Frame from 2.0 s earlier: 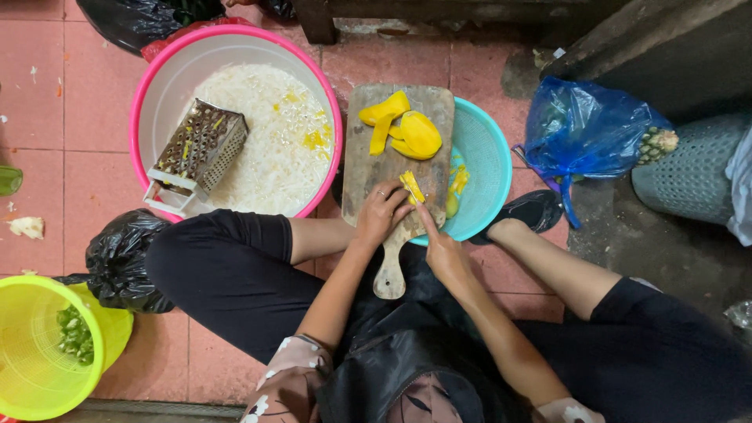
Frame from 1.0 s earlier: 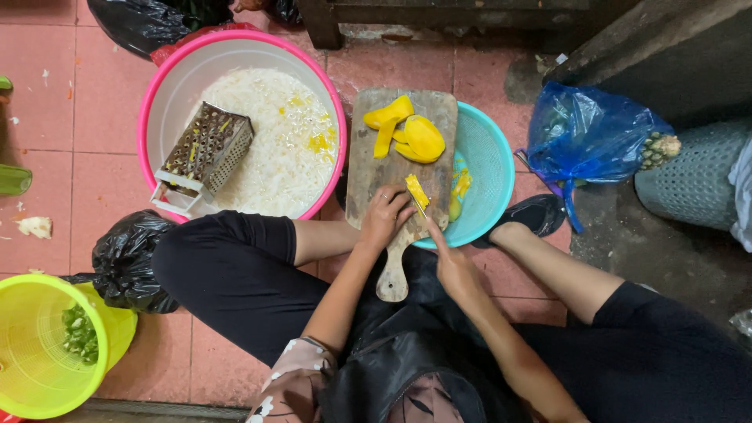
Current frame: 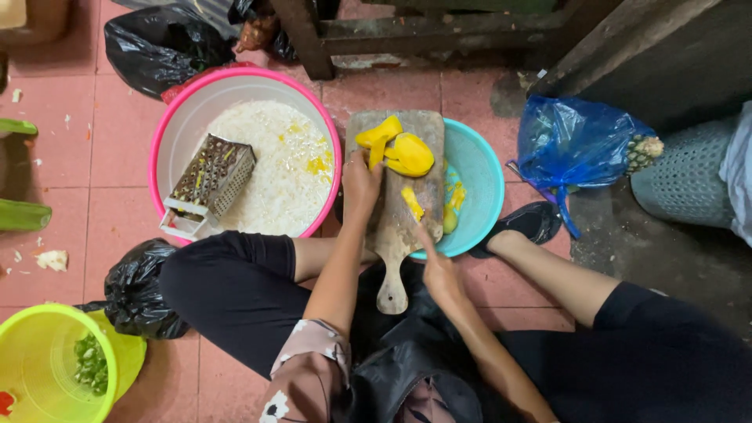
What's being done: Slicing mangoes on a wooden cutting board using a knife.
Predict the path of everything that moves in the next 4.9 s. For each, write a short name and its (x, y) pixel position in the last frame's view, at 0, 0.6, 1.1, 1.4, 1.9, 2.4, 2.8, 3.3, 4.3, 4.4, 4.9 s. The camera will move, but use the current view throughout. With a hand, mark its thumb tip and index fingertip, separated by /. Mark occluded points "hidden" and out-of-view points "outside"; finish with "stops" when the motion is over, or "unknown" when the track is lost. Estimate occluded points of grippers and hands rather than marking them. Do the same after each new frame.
kitchen knife with yellow handle: (421, 230) (432, 221) (409, 219) (407, 213) (420, 243) (402, 214) (421, 244) (404, 219) (420, 244) (422, 246) (402, 220)
mango slice cut into strips: (412, 203) (454, 189) stops
long yellow mango slice: (376, 154) (396, 207) (395, 205) stops
left hand: (381, 167)/(369, 156) (394, 208)/(387, 209) (397, 218)/(393, 202) (399, 231)/(393, 210) (398, 227)/(392, 209) (399, 228)/(393, 206) (398, 226)/(392, 206) stops
right hand: (431, 260)/(420, 229) (438, 254)/(430, 220) (423, 257)/(409, 220) (418, 251)/(407, 212) (439, 287)/(425, 247) (416, 251)/(401, 213) (443, 287)/(424, 248) (423, 256)/(405, 219) (441, 284)/(423, 249) (441, 284)/(425, 251) (426, 261)/(407, 225)

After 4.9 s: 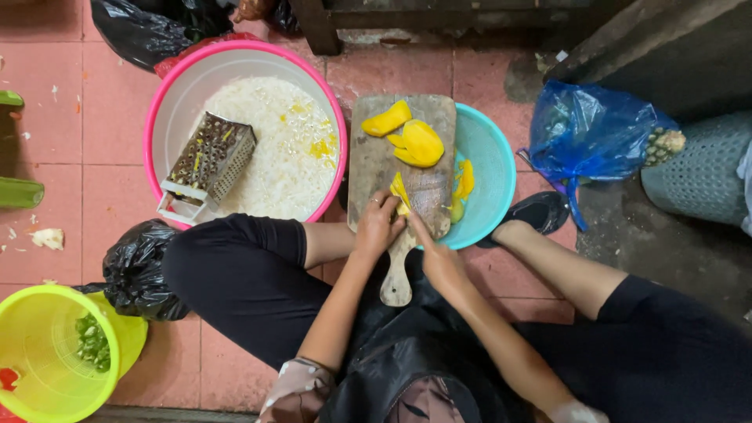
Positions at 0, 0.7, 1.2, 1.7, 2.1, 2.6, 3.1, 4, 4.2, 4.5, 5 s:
kitchen knife with yellow handle: (410, 211) (406, 212) (422, 234) (423, 237) (410, 225) (425, 247) (409, 229) (432, 250) (417, 244) (434, 241) (453, 222)
long yellow mango slice: (399, 193) (398, 193) (397, 194) (399, 195) (398, 196) (399, 198) (399, 198) (402, 207) (401, 202) (406, 192) (423, 172)
left hand: (401, 220)/(399, 203) (401, 219)/(397, 205) (401, 220)/(396, 208) (400, 222)/(394, 210) (399, 220)/(394, 212) (400, 222)/(393, 215) (399, 222)/(393, 217) (402, 190)/(405, 189) (404, 187)/(412, 185) (396, 172)/(406, 162) (402, 178)/(404, 162)
right hand: (433, 254)/(416, 217) (424, 247)/(407, 211) (440, 269)/(423, 237) (445, 277)/(424, 237) (432, 258)/(412, 226) (445, 281)/(428, 248) (428, 262)/(411, 231) (442, 282)/(432, 246) (435, 281)/(421, 250) (448, 262)/(436, 227) (453, 249)/(461, 217)

